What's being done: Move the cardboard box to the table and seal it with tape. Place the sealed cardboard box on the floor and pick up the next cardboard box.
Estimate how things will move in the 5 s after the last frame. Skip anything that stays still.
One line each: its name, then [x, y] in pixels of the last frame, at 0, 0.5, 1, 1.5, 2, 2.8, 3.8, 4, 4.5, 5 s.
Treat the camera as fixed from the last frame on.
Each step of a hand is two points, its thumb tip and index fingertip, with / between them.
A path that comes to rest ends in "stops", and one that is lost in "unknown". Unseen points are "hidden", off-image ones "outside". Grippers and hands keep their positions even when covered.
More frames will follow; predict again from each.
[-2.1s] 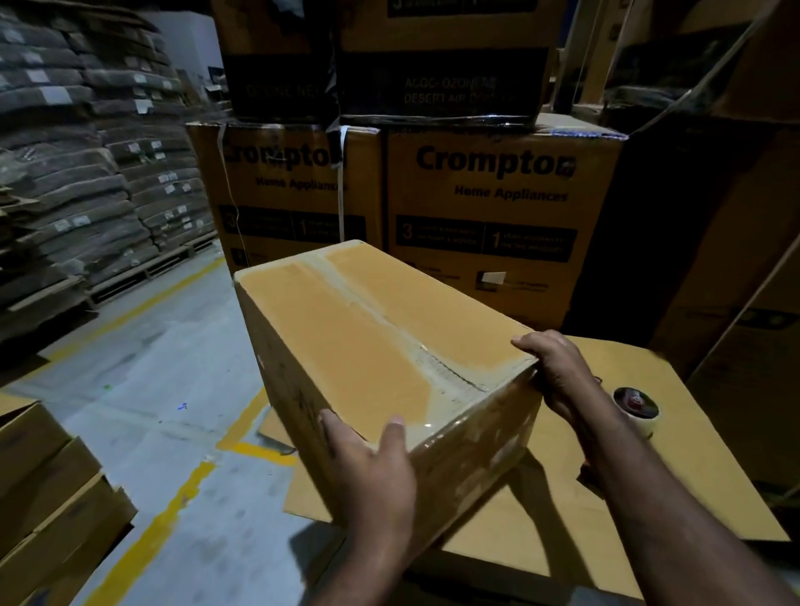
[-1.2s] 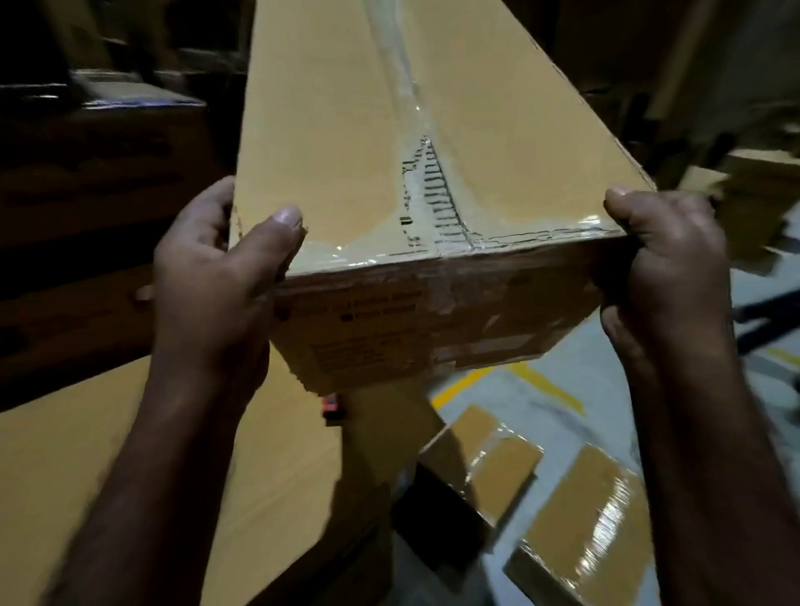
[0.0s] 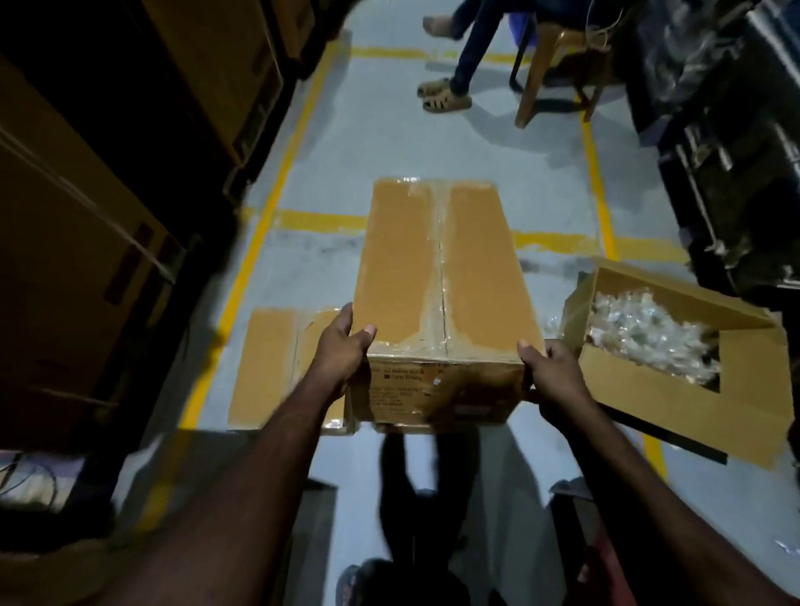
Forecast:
taped brown cardboard box: [440, 300] [434, 313] [431, 316] [423, 321] [423, 321] hidden hidden hidden hidden hidden
left hand: [372, 326]/[350, 304] [370, 379]/[367, 353] [366, 391]/[363, 368] [373, 404]/[361, 392] [125, 522]/[104, 503] unknown
right hand: [520, 337]/[528, 354] [480, 396]/[492, 409] [471, 404]/[485, 409] [423, 384]/[437, 370] [145, 445]/[161, 410] unknown

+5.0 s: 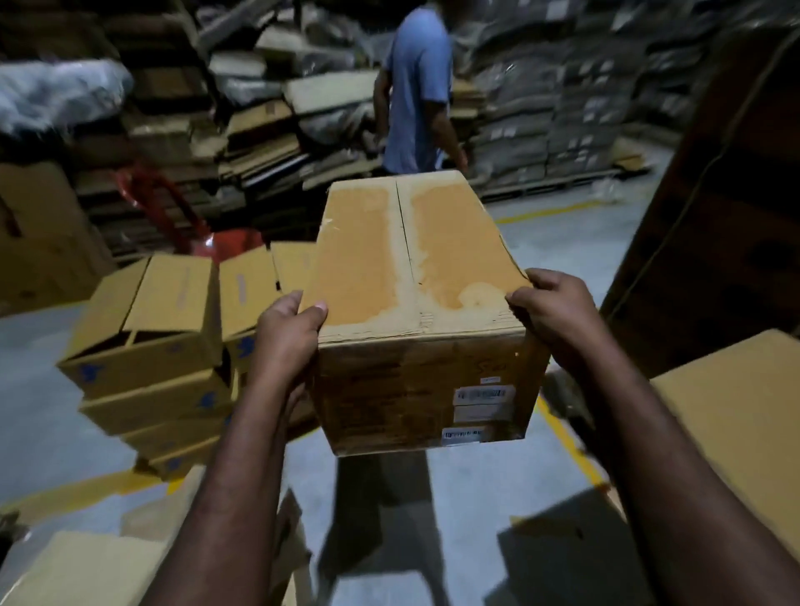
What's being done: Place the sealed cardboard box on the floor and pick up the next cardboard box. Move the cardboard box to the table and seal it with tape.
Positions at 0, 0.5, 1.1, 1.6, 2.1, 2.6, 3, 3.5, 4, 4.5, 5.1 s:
brown cardboard box with white barcode labels: [422, 306] [794, 325] outside outside outside stops
left hand: [323, 300]/[306, 288] [621, 262]/[642, 249] outside outside outside outside outside outside outside outside outside
right hand: [510, 298]/[514, 305] outside outside outside unknown

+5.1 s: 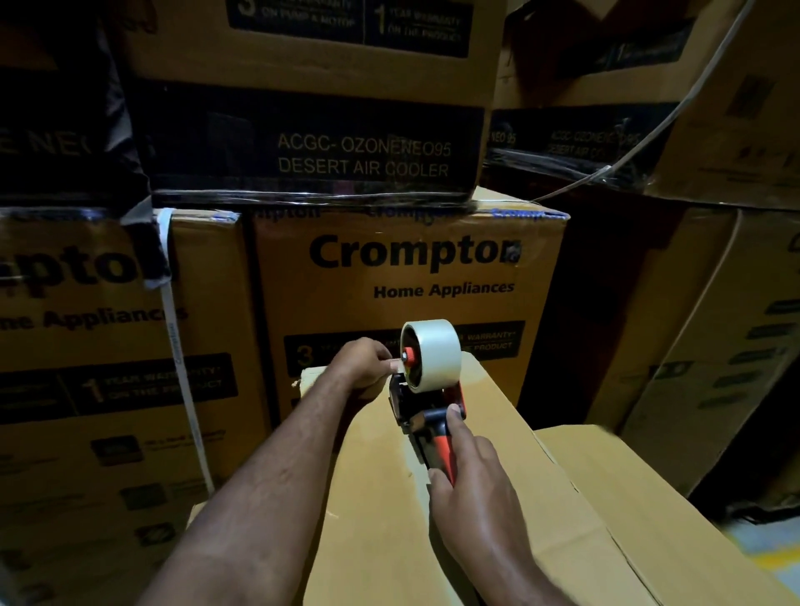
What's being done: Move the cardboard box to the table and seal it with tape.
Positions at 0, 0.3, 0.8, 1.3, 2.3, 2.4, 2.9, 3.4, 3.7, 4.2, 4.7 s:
red-handled tape dispenser: [428, 385] [430, 385] [430, 387] [438, 408] [466, 481] [468, 485] [504, 550] [537, 604] outside outside outside
left hand: [393, 363]/[390, 360] [395, 361]/[391, 354] [393, 359]/[390, 371] [398, 355]/[391, 362] [408, 439]/[393, 429] [407, 437]/[392, 428] [386, 408]/[369, 419] outside outside outside outside
right hand: [431, 457]/[460, 392] [433, 455]/[466, 388] [432, 457]/[461, 391] [462, 488]/[469, 410] [496, 584]/[518, 477] [500, 591]/[525, 482] outside/[564, 558] outside/[579, 588] outside/[588, 594] outside outside

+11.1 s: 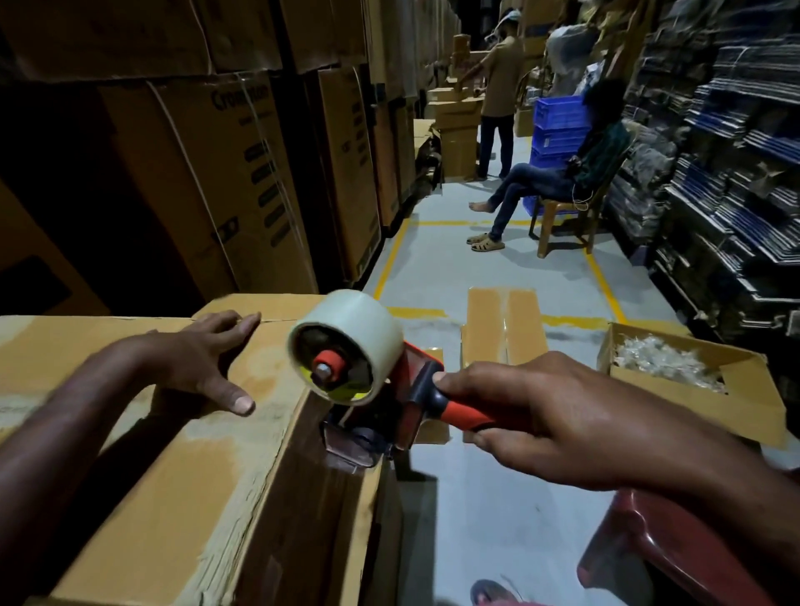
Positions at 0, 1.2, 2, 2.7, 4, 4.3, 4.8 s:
brown cardboard box with white barcode labels: [162, 456] [121, 455] [128, 470] [149, 474] [148, 468] [162, 459] [162, 459]
red-handled tape dispenser: [372, 381] [339, 413] [344, 414] [341, 419] [345, 405] [351, 402] [356, 404]
left hand: [263, 418]/[265, 321] [280, 435]/[287, 379] [269, 438]/[226, 402] [259, 465]/[254, 445] [280, 468]/[241, 431] [271, 465]/[230, 439] [274, 460]/[227, 432]
right hand: [473, 432]/[429, 375] [424, 478]/[390, 426] [409, 485]/[376, 437] [419, 467]/[385, 416] [420, 456]/[381, 421] [427, 456]/[392, 422] [428, 452]/[390, 421]

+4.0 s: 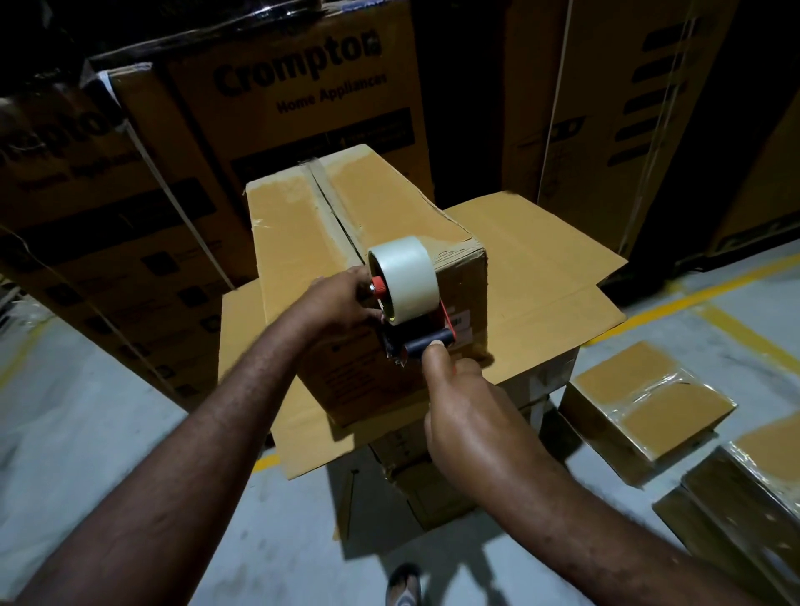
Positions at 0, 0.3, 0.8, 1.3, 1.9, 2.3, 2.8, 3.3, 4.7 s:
red-handled tape dispenser: [410, 306] [408, 305] [411, 310] [419, 317] [422, 320] [429, 358] [490, 260] [400, 176] [398, 170]
left hand: [380, 319]/[385, 281] [377, 312]/[377, 281] [378, 310]/[374, 274] [386, 318]/[382, 285] [395, 315]/[395, 275] [407, 329]/[389, 270] [408, 291]/[388, 291] [391, 327]/[387, 285] [341, 199]/[334, 189]
right hand: [432, 391]/[426, 341] [430, 393]/[424, 346] [435, 393]/[425, 344] [459, 399]/[440, 337] [436, 400]/[436, 359] [417, 427]/[428, 386] [509, 334]/[514, 281] [413, 235]/[425, 195] [407, 197]/[410, 178]

